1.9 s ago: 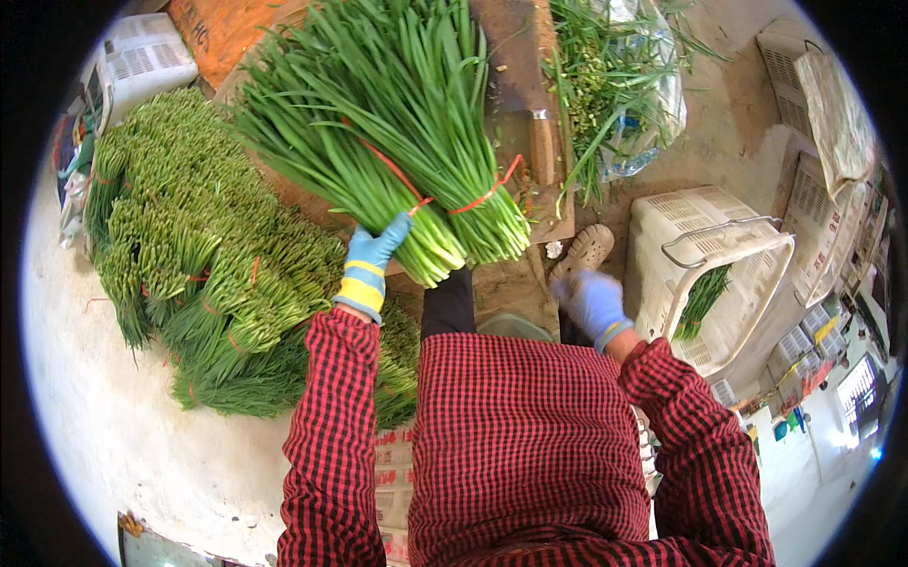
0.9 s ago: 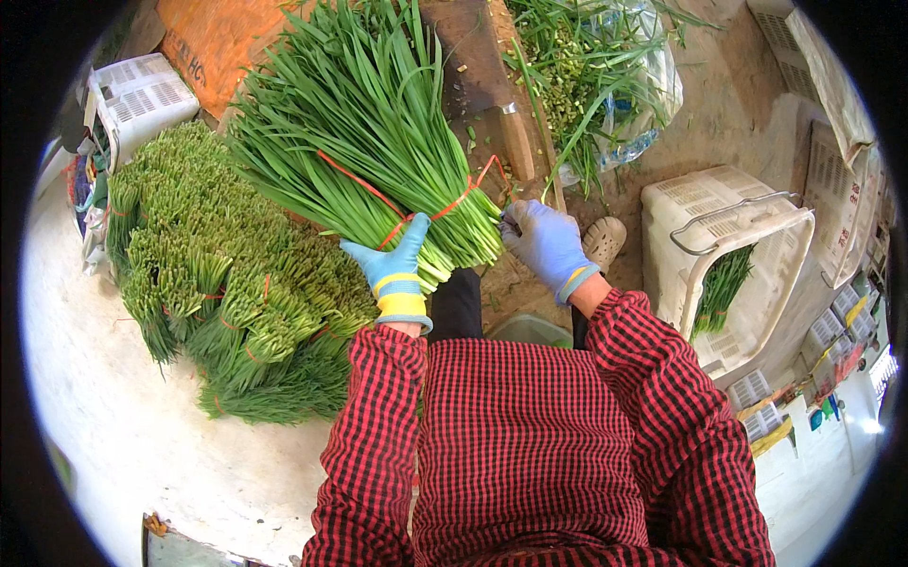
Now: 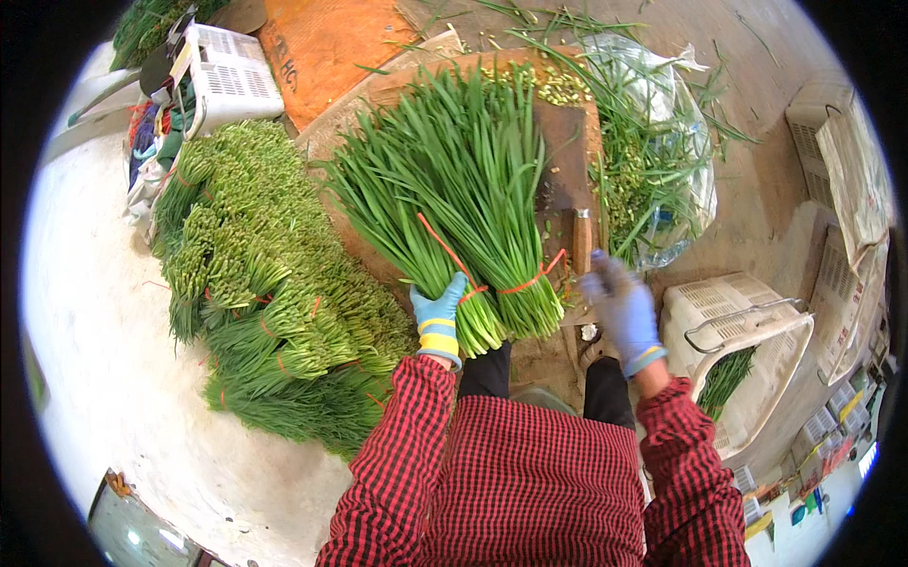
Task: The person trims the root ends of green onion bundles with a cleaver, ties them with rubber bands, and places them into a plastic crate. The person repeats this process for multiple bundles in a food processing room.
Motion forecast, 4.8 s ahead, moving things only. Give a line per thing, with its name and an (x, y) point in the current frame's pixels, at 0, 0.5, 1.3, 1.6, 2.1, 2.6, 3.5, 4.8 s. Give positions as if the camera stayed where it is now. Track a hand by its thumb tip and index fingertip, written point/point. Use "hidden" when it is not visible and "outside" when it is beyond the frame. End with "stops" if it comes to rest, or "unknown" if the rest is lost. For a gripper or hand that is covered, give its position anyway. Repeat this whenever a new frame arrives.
green onion bundle with red tie: (414, 248) (415, 248) (474, 413) (565, 421) (740, 403) (719, 342) (712, 363) (735, 374)
green onion bundle with red tie: (497, 213) (496, 212) (586, 402) (681, 430) (746, 437) (750, 423) (751, 396) (727, 367)
left hand: (460, 274)/(420, 271) (460, 283)/(432, 272) (478, 465)/(455, 421) (557, 480)/(542, 438) (716, 453)/(723, 420) (697, 387)/(696, 359) (697, 394)/(700, 381) (711, 399)/(725, 390)
right hand: (584, 278)/(602, 249) (495, 279)/(544, 230) (562, 510)/(570, 449) (668, 529)/(647, 470) (740, 496)/(728, 460) (720, 475)/(734, 457) (731, 423)/(759, 415) (727, 387)/(733, 384)

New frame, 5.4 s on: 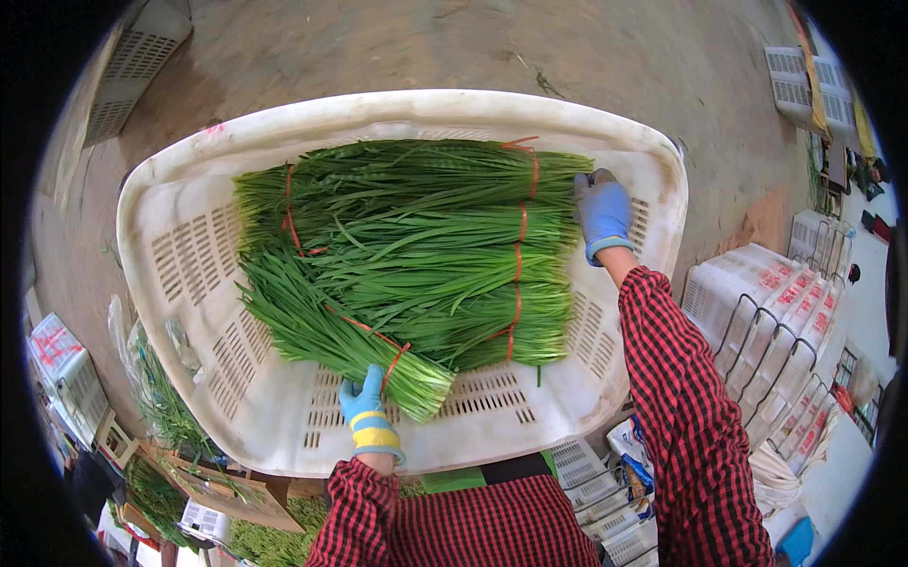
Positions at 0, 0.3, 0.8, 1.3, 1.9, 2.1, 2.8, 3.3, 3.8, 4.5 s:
green onion bundle with red tie: (340, 340) (343, 338) (342, 337) (318, 398) (386, 372) (388, 367) (367, 359) stops
left hand: (373, 367)/(355, 370) (387, 366)/(372, 370) (385, 344)/(372, 342) (330, 435)/(351, 421) (342, 430)/(337, 360) (329, 390)/(341, 337) (330, 383)/(329, 324) (323, 385)/(320, 337) (319, 367)/(319, 328) (318, 363)/(315, 322)
right hand: (581, 174)/(592, 183) (580, 171)/(593, 174) (576, 173)/(576, 171) (624, 332)/(624, 333) (589, 419)/(581, 408) (554, 434)/(546, 425) (586, 236)/(584, 235) (610, 443)/(618, 444) (578, 486)/(587, 485) (577, 289)/(573, 275)

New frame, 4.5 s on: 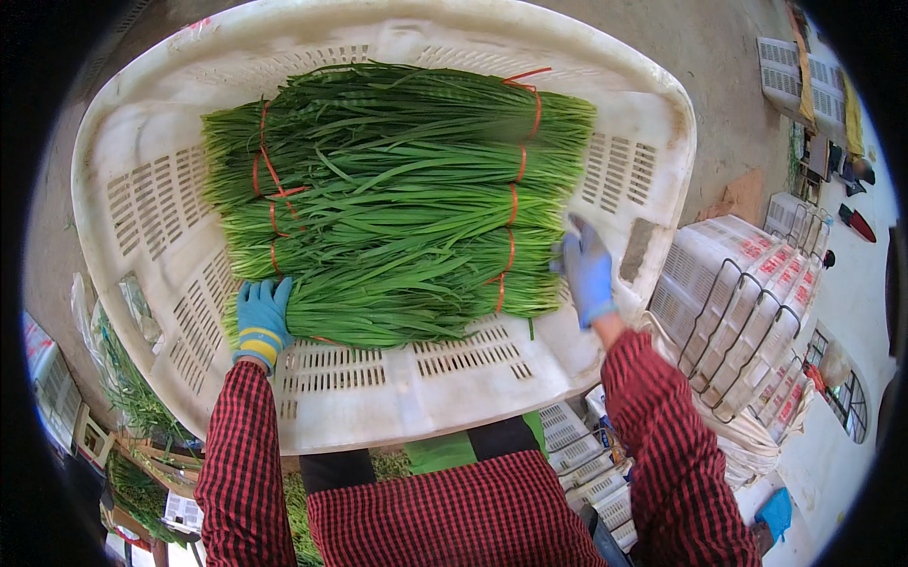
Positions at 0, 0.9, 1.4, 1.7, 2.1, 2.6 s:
left hand: (289, 325)/(286, 278) (303, 322)/(297, 273) (317, 485)/(294, 458) (344, 508)/(336, 495) (427, 512)/(426, 498) (477, 523)/(478, 514)
right hand: (572, 236)/(567, 223) (505, 310)/(498, 295) (418, 451)/(412, 434) (349, 505)/(348, 482) (355, 432)/(360, 422) (353, 228)/(362, 212)

